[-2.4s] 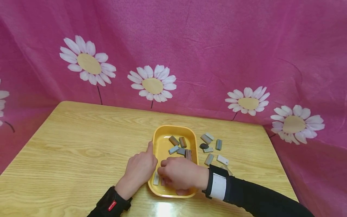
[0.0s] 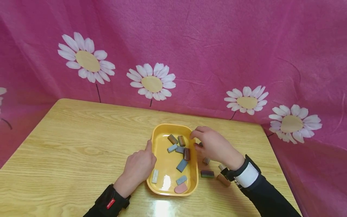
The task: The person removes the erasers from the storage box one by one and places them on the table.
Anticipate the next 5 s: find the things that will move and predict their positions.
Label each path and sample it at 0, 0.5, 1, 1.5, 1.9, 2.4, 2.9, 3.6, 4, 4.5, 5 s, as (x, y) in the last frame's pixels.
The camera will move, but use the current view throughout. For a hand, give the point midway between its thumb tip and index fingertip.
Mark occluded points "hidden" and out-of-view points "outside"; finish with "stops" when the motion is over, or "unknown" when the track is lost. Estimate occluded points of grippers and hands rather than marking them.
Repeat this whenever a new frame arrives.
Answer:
white narrow eraser: (155, 176) (155, 176) (166, 167) (176, 158) (215, 158) (234, 169) (236, 170) stops
left hand: (154, 145) (154, 146) (154, 145) (154, 146) (154, 146) (154, 146) (154, 146) (156, 144) (170, 131) (179, 137) (178, 140)
right hand: (193, 142) (164, 172) (162, 179) (181, 159) (216, 157) (234, 167) (214, 153) (194, 142) stops

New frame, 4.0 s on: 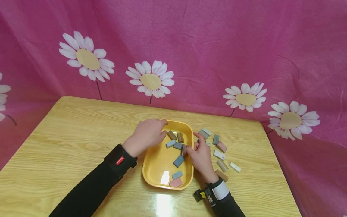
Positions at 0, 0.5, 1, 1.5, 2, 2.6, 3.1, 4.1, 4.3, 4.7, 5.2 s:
light blue eraser: (171, 143) (171, 143) (171, 143) (171, 143) (171, 143) (171, 143) (175, 146) (144, 129) (141, 133) (140, 134) (138, 136)
left hand: (169, 128) (178, 134) (177, 137) (172, 129) (139, 128) (157, 120) (177, 143) (149, 130) (144, 133) (145, 130) (176, 127)

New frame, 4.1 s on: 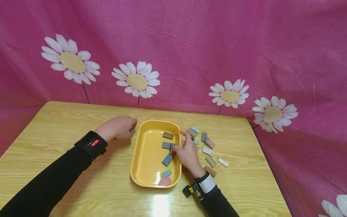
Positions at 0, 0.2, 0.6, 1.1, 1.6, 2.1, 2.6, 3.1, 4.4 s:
light blue eraser: (131, 129) (129, 133) (128, 134) (126, 136) stops
left hand: (137, 130) (132, 134) (133, 130) (163, 126) (174, 136) (171, 140) (161, 132) (138, 126) (174, 137)

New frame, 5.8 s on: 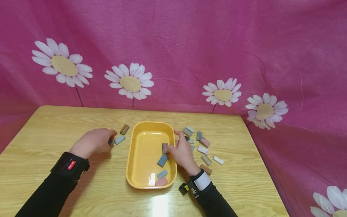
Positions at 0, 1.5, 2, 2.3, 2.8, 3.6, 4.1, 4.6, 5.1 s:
gray eraser: (111, 142) (97, 151) stops
mauve-brown eraser: (165, 148) hidden hidden hidden (119, 140) (114, 151) (110, 158) stops
left hand: (116, 143) (169, 147) (169, 148) (161, 143) (124, 142) (131, 145) (165, 160) (164, 162) (164, 164)

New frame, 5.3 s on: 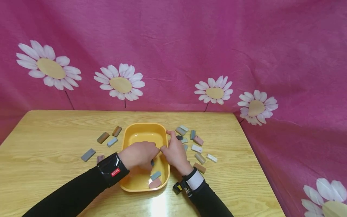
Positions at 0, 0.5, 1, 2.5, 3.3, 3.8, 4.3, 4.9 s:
dark blue eraser: (152, 163) (115, 149) (107, 172) stops
gray-blue small eraser: (156, 175) (156, 175) (156, 175) hidden hidden hidden (130, 158) (108, 158)
left hand: (154, 160) (121, 150) (114, 171) (157, 176) (157, 171) (155, 169) (133, 157) (113, 153)

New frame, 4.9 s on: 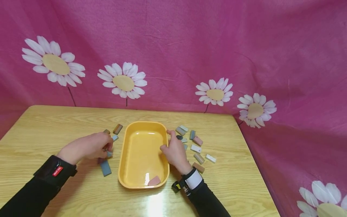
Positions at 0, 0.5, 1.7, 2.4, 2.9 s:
pink rounded eraser: (154, 181) (154, 181) (158, 179) (147, 161) (87, 145)
left hand: (114, 150) (128, 144) (158, 177) (148, 162) (95, 147)

